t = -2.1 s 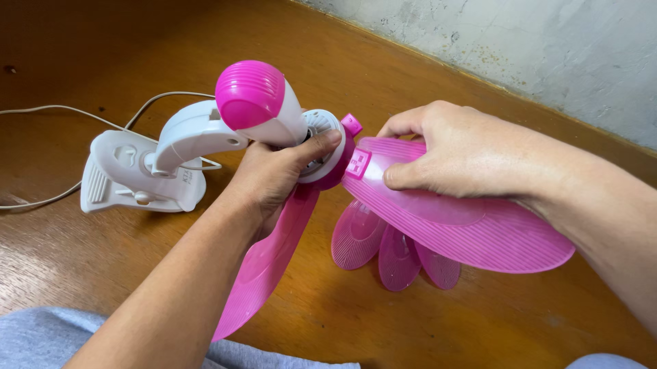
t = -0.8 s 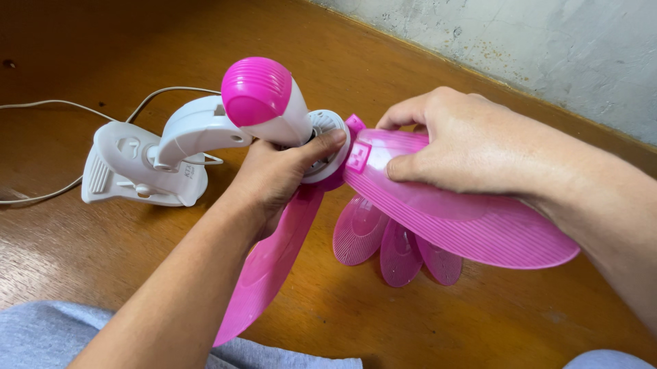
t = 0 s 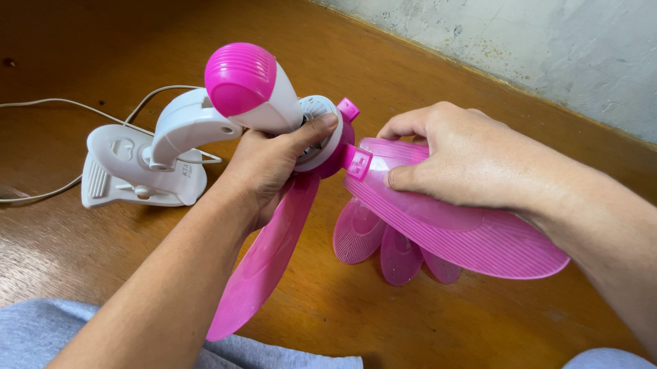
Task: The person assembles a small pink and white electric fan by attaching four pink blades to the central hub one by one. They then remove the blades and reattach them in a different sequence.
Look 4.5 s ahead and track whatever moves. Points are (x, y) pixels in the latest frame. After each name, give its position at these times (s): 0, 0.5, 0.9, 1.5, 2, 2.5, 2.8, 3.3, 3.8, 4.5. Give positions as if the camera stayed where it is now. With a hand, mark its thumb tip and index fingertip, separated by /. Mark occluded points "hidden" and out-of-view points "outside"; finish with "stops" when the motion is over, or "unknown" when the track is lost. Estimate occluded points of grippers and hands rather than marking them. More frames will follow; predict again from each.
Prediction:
pink and white clip fan: (234, 116) (240, 115) (234, 115) (235, 113) (240, 127) (220, 135) (222, 123) (244, 127) (247, 123) (214, 109)
pink fan blade: (455, 215) (456, 213) (444, 224) (433, 248) (429, 228) (394, 229) (354, 245) (322, 262) (301, 267) (278, 248)
pink fan blade: (442, 268) (442, 268) (442, 268) (442, 268) (442, 268) (442, 268) (442, 268) (431, 231) (429, 241) (416, 194)
left hand: (331, 117)/(327, 116) (334, 121)/(329, 122) (335, 110)/(329, 118) (326, 108)/(326, 120) (336, 118)/(319, 132) (349, 117)/(272, 118) (340, 144)/(295, 130) (350, 166)/(323, 138) (352, 171)/(332, 133) (318, 149)/(302, 114)
right hand: (390, 179)/(382, 151) (397, 182)/(386, 150) (374, 177)/(378, 151) (358, 172)/(364, 158) (377, 172)/(379, 163) (367, 156)/(359, 151) (386, 172)/(380, 178) (419, 255)/(434, 227) (415, 264)/(446, 238) (425, 190)/(414, 171)

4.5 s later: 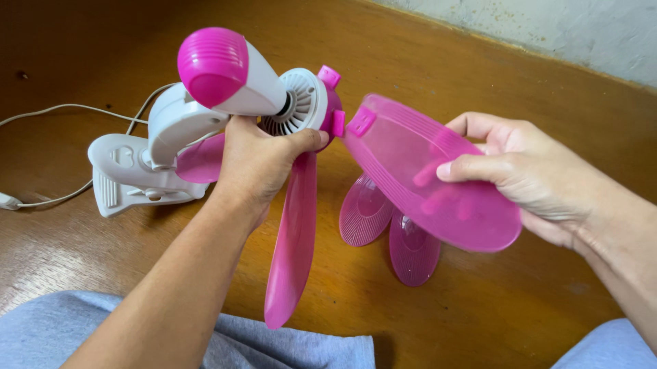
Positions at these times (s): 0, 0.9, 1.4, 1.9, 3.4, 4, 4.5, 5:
pink and white clip fan: (216, 105) (226, 105) (228, 103) (233, 106) (242, 114) (241, 115) (238, 112) (231, 111)
pink fan blade: (293, 241) (287, 245) (278, 250) (274, 257) (270, 266) (269, 267) (265, 267) (265, 270)
pink fan blade: (431, 174) (446, 197) (446, 197) (470, 186) (485, 198) (481, 196) (460, 211) (465, 211)
left hand: (325, 136)/(306, 101) (329, 147)/(315, 113) (327, 148)/(310, 114) (329, 156)/(311, 117) (334, 170)/(319, 128) (336, 170)/(320, 128) (332, 170)/(321, 129) (329, 168)/(317, 130)
right hand: (440, 170)/(427, 151) (406, 170)/(398, 157) (409, 170)/(389, 158) (425, 163)/(396, 147) (429, 169)/(410, 160) (427, 166)/(409, 155) (396, 176)/(374, 163) (386, 164)/(372, 160)

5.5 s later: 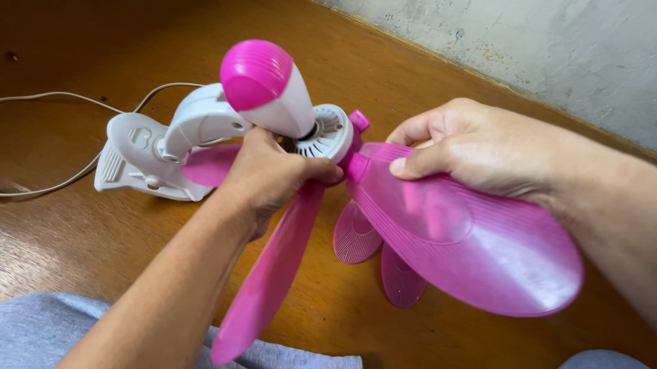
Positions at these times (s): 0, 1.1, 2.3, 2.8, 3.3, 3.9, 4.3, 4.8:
pink and white clip fan: (241, 111) (237, 115) (226, 122) (234, 111) (262, 115) (260, 116) (265, 126) (242, 118)
pink fan blade: (269, 275) (264, 268) (244, 242) (214, 206) (222, 195) (224, 197) (223, 201) (210, 209)
pink fan blade: (465, 229) (436, 238) (400, 258) (332, 263) (324, 283) (326, 287) (320, 296) (317, 286)
pink fan blade: (356, 234) (356, 234) (356, 234) (356, 234) (356, 234) (380, 223) (382, 236) (390, 227)
left hand: (336, 175)/(325, 139) (350, 131)/(326, 144) (351, 143)/(272, 136) (343, 151)/(319, 131) (362, 173)/(337, 146) (361, 172)/(336, 142) (362, 188)/(332, 147) (350, 173)/(320, 143)
right hand: (391, 166)/(380, 166) (385, 164)/(372, 174) (360, 179)/(350, 179) (414, 212)/(414, 208) (377, 240)/(374, 191) (364, 268)/(368, 221) (355, 274)/(386, 239) (376, 259)/(395, 241)

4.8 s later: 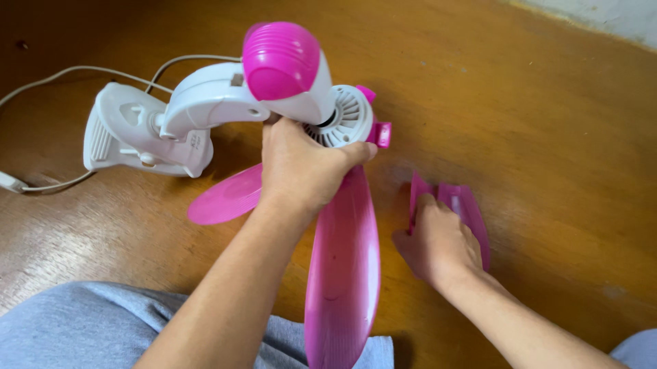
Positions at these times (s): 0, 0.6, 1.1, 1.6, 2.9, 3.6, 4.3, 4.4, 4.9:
pink and white clip fan: (251, 97) (212, 81) (223, 90) (235, 96) (240, 99) stops
pink fan blade: (228, 196) (209, 209) (191, 220) (207, 198) (208, 189) stops
pink fan blade: (343, 269) (316, 251) (319, 259) (307, 264) (293, 269) stops
pink fan blade: (419, 205) (547, 184) hidden hidden hidden hidden hidden hidden hidden
left hand: (371, 148)/(337, 118) (334, 120)/(315, 105) (341, 132)/(325, 117) (346, 149)/(329, 118) (344, 160)/(330, 121) stops
right hand: (402, 237)/(422, 218) (471, 162)/(464, 167) (465, 173)/(457, 152) (456, 148)/(448, 129) (467, 154)/(454, 129) (469, 152)/(459, 126) (472, 151)/(459, 121) (471, 149)/(458, 120) (465, 149)/(455, 117)

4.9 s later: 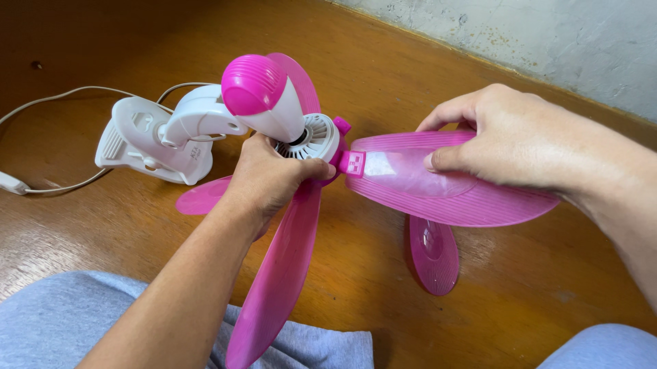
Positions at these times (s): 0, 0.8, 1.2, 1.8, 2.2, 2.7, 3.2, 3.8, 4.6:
pink and white clip fan: (238, 116) (230, 112) (236, 112) (214, 102) (207, 99) (209, 109) (228, 109) (241, 98) (241, 104)
pink fan blade: (205, 196) (201, 202) (207, 207) (208, 199) (200, 201) (203, 208) (212, 150) hidden hidden
pink fan blade: (277, 273) (286, 271) (296, 273) (299, 259) (299, 253) (293, 265) (250, 246) (196, 222) (200, 198)
pink fan blade: (452, 178) (442, 178) (444, 175) (451, 135) (439, 109) (434, 128) (403, 229) (337, 270) (289, 265)
pink fan blade: (434, 251) (434, 251) (434, 251) (434, 251) (434, 251) (434, 251) (430, 242) (429, 239) (461, 178)
left hand: (332, 171)/(319, 135) (331, 164)/(318, 131) (336, 166)/(318, 132) (299, 101)/(286, 97) (291, 93)/(276, 96) (299, 95)/(283, 96) (318, 117)/(296, 114) (324, 115)/(311, 110) (314, 126)/(306, 114)
right hand: (436, 166)/(430, 139) (426, 163)/(417, 120) (428, 155)/(414, 120) (454, 119)/(437, 83) (449, 99)/(438, 99) (453, 123)/(440, 116) (462, 152)/(455, 166) (407, 265)/(432, 225) (477, 160)/(459, 149)

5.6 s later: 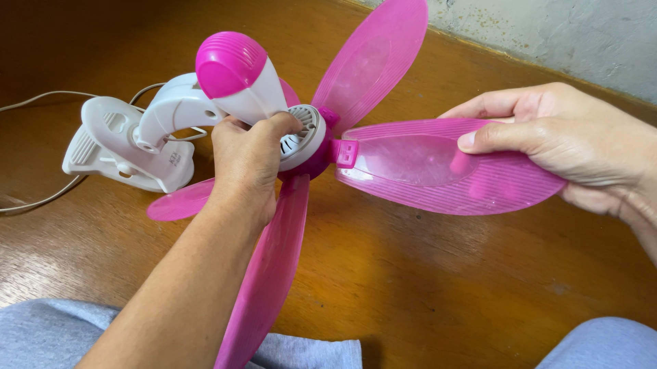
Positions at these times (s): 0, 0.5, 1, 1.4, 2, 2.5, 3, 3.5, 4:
pink and white clip fan: (218, 103) (217, 104) (216, 102) (216, 104) (220, 102) (211, 103) (210, 101) (233, 111) (265, 103)
pink fan blade: (183, 201) (182, 204) (182, 201) (182, 204) (181, 197) (176, 201) (170, 210) (187, 198) (205, 186)
pink fan blade: (267, 272) (265, 273) (266, 271) (264, 274) (263, 272) (259, 274) (263, 278) (270, 278) (308, 252)
pink fan blade: (450, 167) (450, 170) (451, 167) (449, 167) (447, 165) (440, 168) (437, 166) (415, 191) (427, 180)
left hand: (296, 123)/(288, 110) (295, 123)/(285, 108) (296, 122)/(286, 109) (295, 123)/(287, 109) (298, 128)/(290, 111) (291, 122)/(281, 110) (292, 119)/(287, 106) (303, 136)/(295, 122) (318, 142)/(318, 129)
right hand: (468, 144)/(447, 128) (468, 145)/(448, 130) (469, 144)/(448, 128) (469, 142)/(447, 128) (461, 138)/(442, 127) (459, 144)/(437, 132) (446, 141)/(424, 131) (427, 167)/(411, 161) (446, 165)/(438, 156)

